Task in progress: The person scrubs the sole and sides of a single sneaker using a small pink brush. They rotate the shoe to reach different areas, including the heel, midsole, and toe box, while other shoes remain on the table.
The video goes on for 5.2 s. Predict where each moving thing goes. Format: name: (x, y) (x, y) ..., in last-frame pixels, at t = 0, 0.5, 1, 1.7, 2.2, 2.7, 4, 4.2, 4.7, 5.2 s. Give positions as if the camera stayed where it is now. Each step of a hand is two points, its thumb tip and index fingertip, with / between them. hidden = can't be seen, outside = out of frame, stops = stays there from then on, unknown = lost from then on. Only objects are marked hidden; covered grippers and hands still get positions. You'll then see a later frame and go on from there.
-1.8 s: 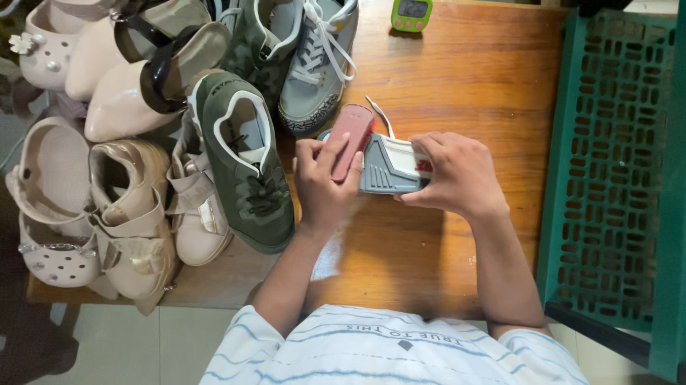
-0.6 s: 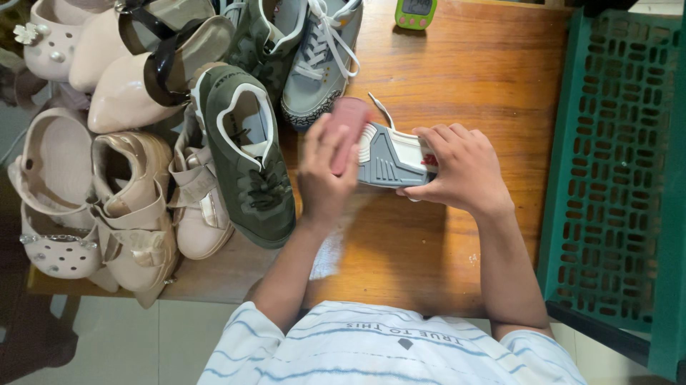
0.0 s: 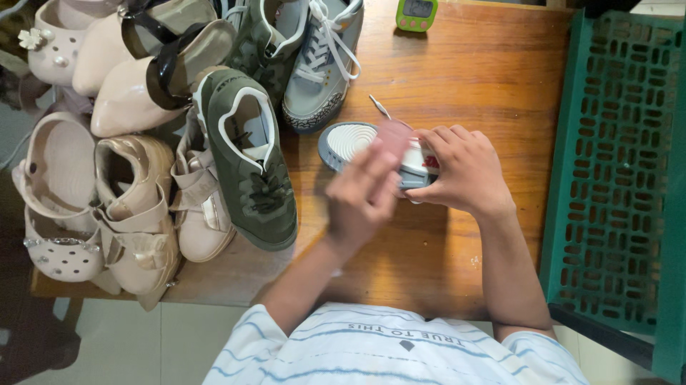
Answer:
small pink scrub brush: (386, 156) (386, 159) (368, 145) (402, 169) (365, 143) (332, 133) (352, 140) (387, 153) (341, 134) (335, 145)
left hand: (388, 173)/(384, 154) (388, 176)/(382, 155) (377, 160)/(372, 138) (401, 184)/(398, 164) (369, 164)/(369, 142) (349, 149)/(345, 131) (361, 157)/(357, 140) (388, 172)/(385, 152) (356, 150)/(355, 130) (350, 160)/(346, 141)
right hand: (406, 197)/(419, 137) (405, 203)/(420, 137) (407, 202)/(425, 140) (417, 202)/(432, 148) (412, 200)/(430, 144) (411, 200)/(430, 144) (412, 204)/(430, 146) (409, 206)/(428, 146) (408, 203)/(435, 155) (411, 208)/(441, 158)

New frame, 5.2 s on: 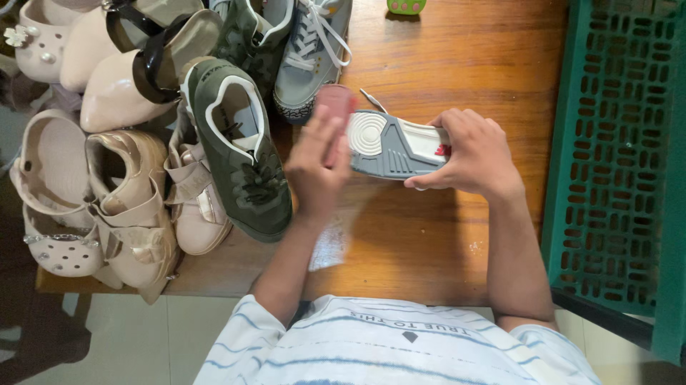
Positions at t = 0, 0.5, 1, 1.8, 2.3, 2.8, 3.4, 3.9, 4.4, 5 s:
small pink scrub brush: (331, 126) (381, 151) (388, 138) (385, 142) (341, 123) (333, 122) (390, 145) (363, 133) (331, 122) (397, 145)
left hand: (347, 141)/(341, 121) (379, 165)/(374, 145) (388, 160)/(387, 139) (384, 163)/(381, 143) (355, 142)/(352, 121) (353, 141)/(347, 121) (385, 175)/(388, 155) (366, 161)/(365, 140) (348, 145)/(340, 128) (386, 171)/(392, 150)

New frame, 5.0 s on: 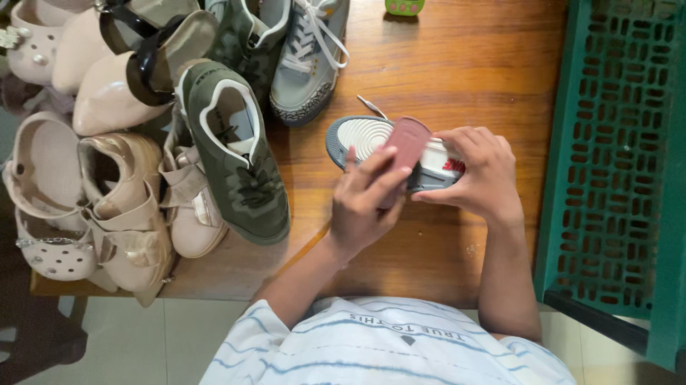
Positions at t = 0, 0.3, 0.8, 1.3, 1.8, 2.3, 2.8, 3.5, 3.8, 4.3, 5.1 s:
small pink scrub brush: (401, 157) (349, 132) (390, 150) (396, 154) (365, 137) (331, 129) (348, 136) (355, 133) (400, 157) (380, 140) (388, 151)
left hand: (390, 182)/(396, 162) (358, 157)/(361, 138) (385, 173)/(388, 154) (386, 178)/(390, 159) (368, 164)/(369, 142) (351, 155)/(349, 135) (361, 161)/(360, 139) (364, 161)/(363, 137) (388, 184)/(391, 163) (378, 172)/(379, 149) (381, 176)/(387, 154)

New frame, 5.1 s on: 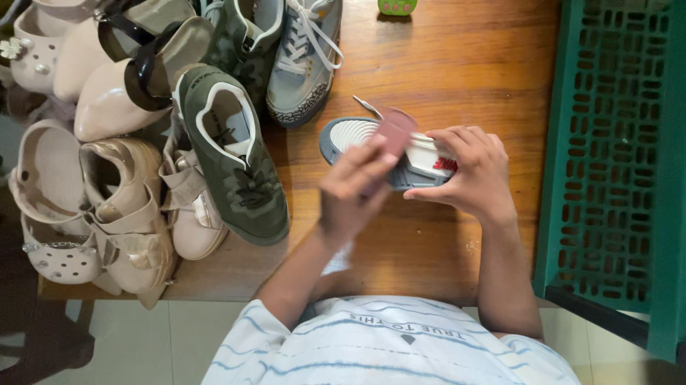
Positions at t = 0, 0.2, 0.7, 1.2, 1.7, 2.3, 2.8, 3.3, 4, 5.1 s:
small pink scrub brush: (386, 150) (347, 132) (378, 145) (397, 157) (371, 139) (341, 131) (367, 141) (393, 157) (333, 127) (395, 154)
left hand: (380, 175)/(385, 152) (360, 156)/(359, 135) (376, 173)/(377, 151) (387, 182)/(389, 160) (371, 166)/(372, 141) (357, 156)/(355, 135) (372, 171)/(371, 150) (386, 185)/(388, 162) (352, 151)/(349, 131) (390, 186)/(391, 163)

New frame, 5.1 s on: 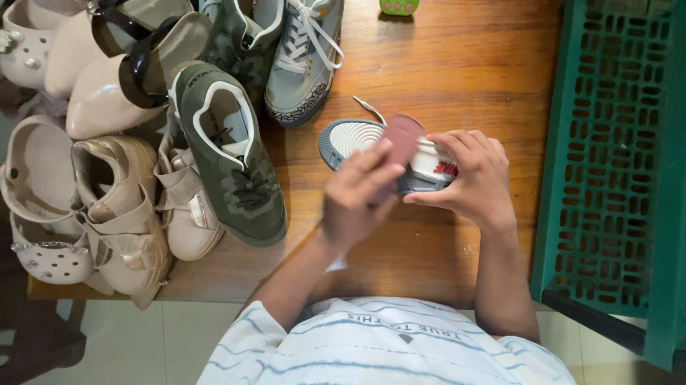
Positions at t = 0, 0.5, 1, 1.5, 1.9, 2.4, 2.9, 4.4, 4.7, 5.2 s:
small pink scrub brush: (393, 154) (359, 136) (328, 124) (347, 125) (342, 120) (420, 142) (441, 122) (459, 109) (446, 115) (483, 112)
grey Nike sneaker with grey and white sole: (404, 160) (402, 160) (400, 156) (400, 156) (401, 157) (401, 154) (400, 154) (397, 149) (393, 149) (400, 150)
left hand: (388, 186)/(390, 164) (365, 165)/(365, 142) (354, 150)/(352, 127) (364, 156)/(366, 130) (356, 145)/(357, 118) (380, 196)/(376, 116) (386, 196)/(358, 112) (378, 191)/(357, 120) (373, 193)/(358, 120) (379, 191)/(361, 124)
right hand: (403, 199)/(428, 141) (403, 199)/(431, 142) (402, 198)/(434, 118) (400, 201)/(443, 103) (404, 203)/(438, 105) (418, 163)/(438, 114) (441, 134)/(444, 107) (441, 134)/(454, 101) (440, 137)/(447, 109) (460, 127)/(479, 100)

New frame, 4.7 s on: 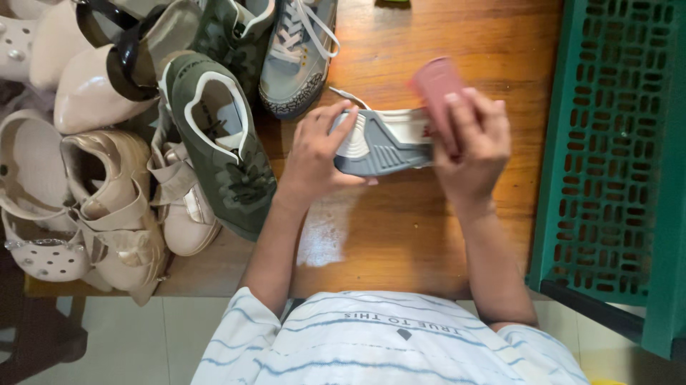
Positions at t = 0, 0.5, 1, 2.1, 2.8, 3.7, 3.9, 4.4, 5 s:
small pink scrub brush: (446, 105) (485, 101) (471, 106) (406, 133) (477, 108) (466, 111) (412, 134) (450, 117) (404, 136)
grey Nike sneaker with grey and white sole: (392, 140) (399, 141) (399, 142) (406, 142) (408, 143) stops
left hand: (372, 185)/(356, 111) (378, 183)/(359, 114) (378, 178)/(361, 116) (383, 178)/(363, 121) (386, 180)/(366, 122) stops
right hand: (441, 127)/(448, 99) (461, 117)/(480, 88) (455, 125)/(474, 100) (418, 151)/(422, 130) (466, 130)/(478, 97) (457, 138)/(466, 103) (427, 155)/(427, 127) (447, 139)/(454, 113) (421, 142)/(425, 118)

